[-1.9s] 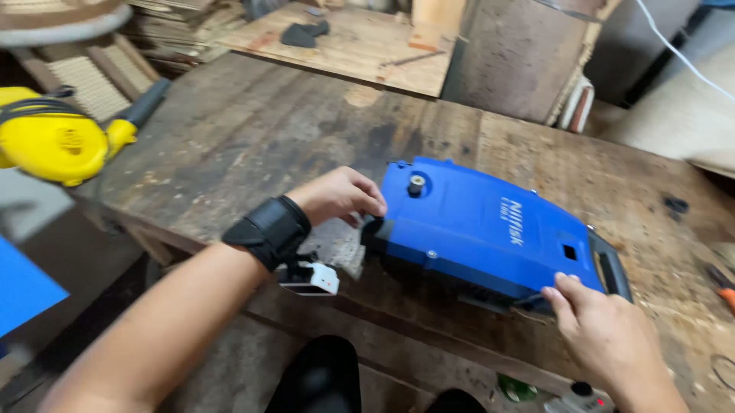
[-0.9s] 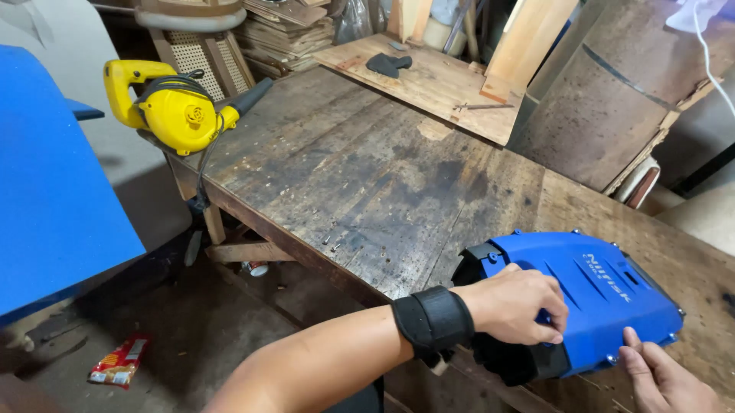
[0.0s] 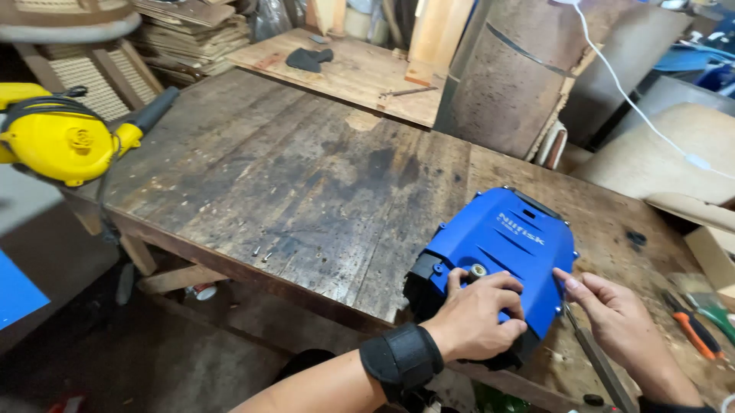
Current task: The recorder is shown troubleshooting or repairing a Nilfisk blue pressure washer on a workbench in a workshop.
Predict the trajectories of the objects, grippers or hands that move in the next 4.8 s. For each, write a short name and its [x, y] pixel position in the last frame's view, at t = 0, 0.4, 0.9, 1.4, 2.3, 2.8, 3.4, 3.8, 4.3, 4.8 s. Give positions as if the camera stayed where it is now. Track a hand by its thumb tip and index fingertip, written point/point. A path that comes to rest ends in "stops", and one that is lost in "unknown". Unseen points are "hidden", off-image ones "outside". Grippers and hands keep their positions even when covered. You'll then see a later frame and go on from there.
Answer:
small metal hex key: hidden [567, 316] [559, 321] [549, 325] [549, 329] [544, 319] [557, 324] [558, 329] [559, 334] [557, 328]
left hand: [520, 331]/[516, 328] [526, 330]/[522, 324] [527, 331]/[521, 324] [529, 335]/[519, 323] [529, 342]/[521, 335] [538, 328]/[532, 322] [542, 341]/[533, 337] [546, 350]/[532, 346] stops
right hand: [569, 284]/[554, 280] [589, 315]/[574, 323] [578, 326]/[553, 316] [575, 324]/[550, 317] [578, 325]/[555, 324] [561, 309]/[543, 310] [568, 331]/[554, 314] [569, 313]/[569, 301] [574, 320]/[582, 329] [584, 330]/[570, 312]

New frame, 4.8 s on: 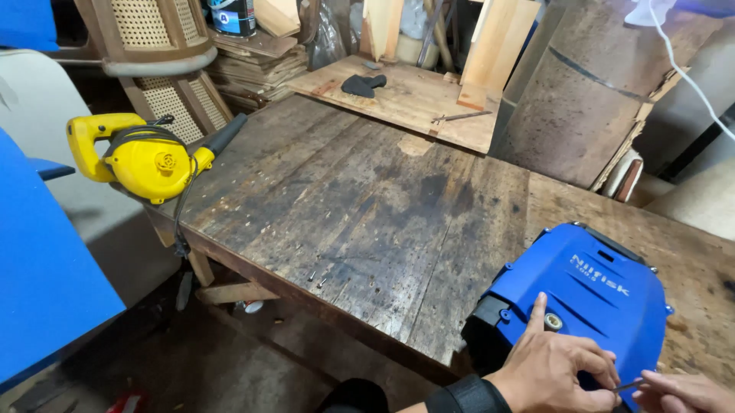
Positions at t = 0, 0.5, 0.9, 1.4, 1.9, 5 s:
left hand: [612, 405]/[598, 401] [604, 408]/[593, 397] [607, 412]/[597, 405] [609, 407]/[603, 400] [606, 399]/[595, 397] [598, 378]/[604, 386]
right hand: [663, 392]/[644, 369] [642, 396]/[621, 377] [637, 400]/[655, 404] [657, 380]/[647, 349] [641, 378]/[646, 378] [655, 367]/[653, 369]

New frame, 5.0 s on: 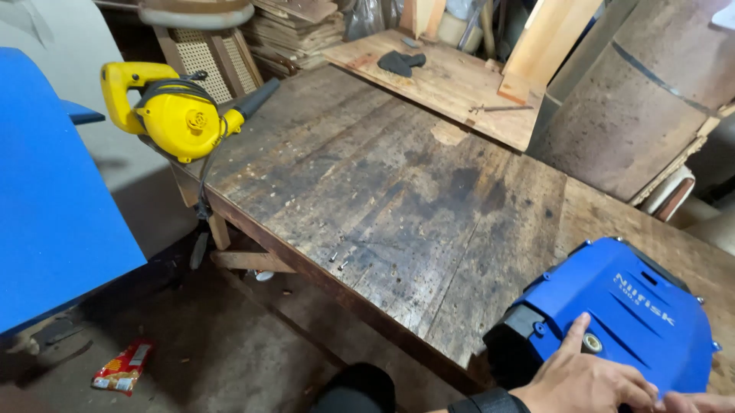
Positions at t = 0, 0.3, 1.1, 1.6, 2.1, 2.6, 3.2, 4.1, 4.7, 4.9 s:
left hand: [632, 405]/[635, 412] outside outside outside outside outside outside outside outside outside
right hand: [673, 391]/[670, 391] outside/[692, 397] outside outside [673, 395]/[671, 376] outside/[673, 389] outside/[674, 409] outside/[660, 397] outside outside

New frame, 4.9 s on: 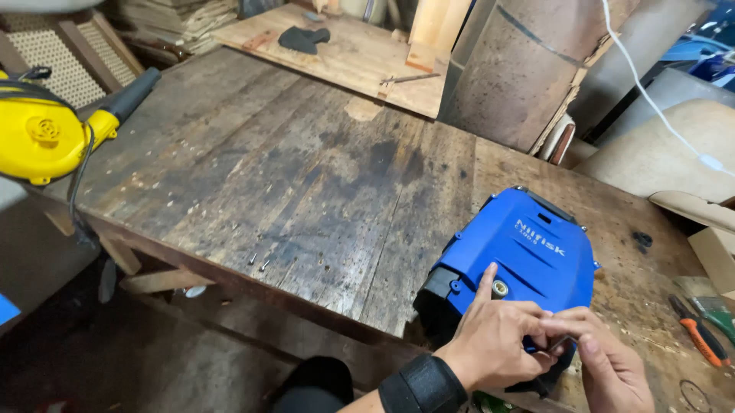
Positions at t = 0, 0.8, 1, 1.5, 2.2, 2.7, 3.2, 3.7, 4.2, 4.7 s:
small metal hex key: [559, 342] [567, 328] [569, 324] [571, 330] [575, 339] [575, 342] [578, 347] [568, 343] [562, 341] [579, 343]
left hand: [553, 359]/[549, 346] [551, 359]/[541, 349] [550, 359]/[541, 347] [552, 358]/[539, 351] [551, 353]/[539, 344] [553, 355]/[538, 351] [554, 353]/[541, 346] [552, 352]/[537, 348] [550, 352]/[538, 349] [549, 375]/[535, 352]
right hand: [599, 340]/[562, 324] [579, 315]/[562, 310] [585, 336]/[562, 315] [567, 324]/[581, 338] [603, 338]/[565, 331] [584, 349]/[566, 333] [581, 353]/[561, 341] [573, 352]/[558, 339] [566, 348]/[556, 336] [586, 349]/[570, 334]

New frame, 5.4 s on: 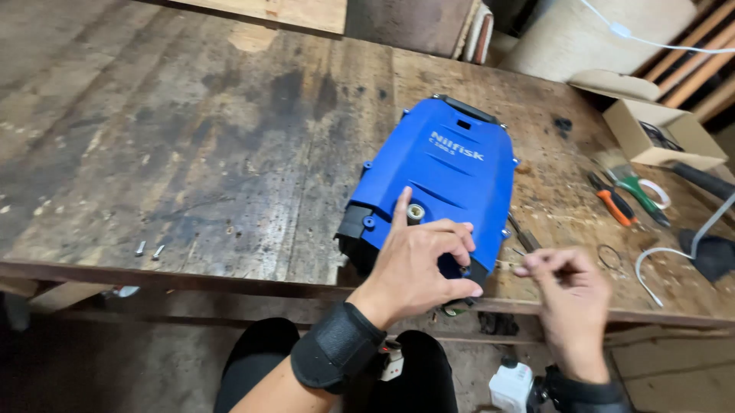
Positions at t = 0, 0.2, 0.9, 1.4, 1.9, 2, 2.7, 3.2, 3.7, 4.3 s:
small metal hex key: [510, 264] [517, 284] [495, 280] [484, 291] hidden hidden hidden hidden hidden hidden
left hand: [474, 294]/[457, 275] [477, 291]/[459, 272] [379, 300]/[371, 294] [126, 258]/[133, 244] [150, 270]/[161, 258] [150, 271]/[160, 257] [345, 216]/[356, 211] [366, 208]/[374, 211] [372, 205]/[378, 208] [364, 212]/[376, 204]
right hand: [530, 260]/[540, 268] [508, 284]/[515, 267] [484, 279]/[482, 266] [476, 293]/[483, 273] [501, 301]/[498, 289] [502, 300]/[497, 289] [496, 299]/[491, 286] [492, 302]/[490, 287] [483, 313]/[477, 282] [483, 313]/[480, 286]

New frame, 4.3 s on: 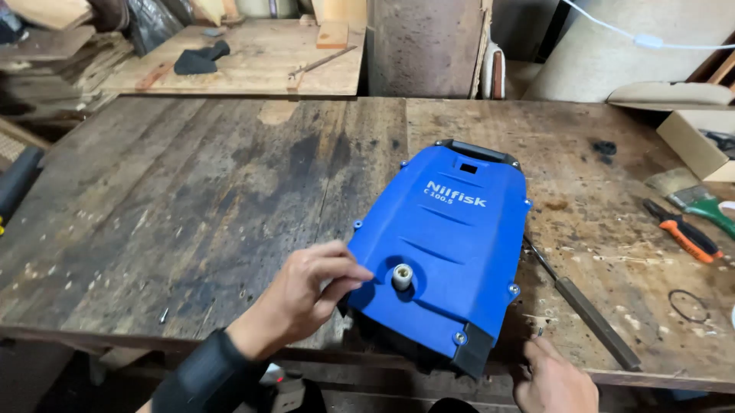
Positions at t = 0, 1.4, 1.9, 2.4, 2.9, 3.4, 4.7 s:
small metal hex key: hidden hidden hidden [581, 307] [459, 318] [490, 323] [486, 327]
small silver screw: hidden [378, 330] [411, 337] [444, 344] [444, 346] [445, 348] [452, 341]
left hand: [356, 285]/[367, 276] [413, 337]/[401, 332] [462, 341]/[451, 336] [462, 345]/[455, 339] [456, 347]/[454, 341] [461, 347]/[459, 345] [468, 345]/[466, 338]
right hand: [531, 388]/[525, 353] [540, 356]/[547, 308] [564, 313]/[556, 277] [585, 323]/[579, 272] [475, 328]/[463, 309] [508, 311]/[512, 290] [507, 334]/[509, 325]

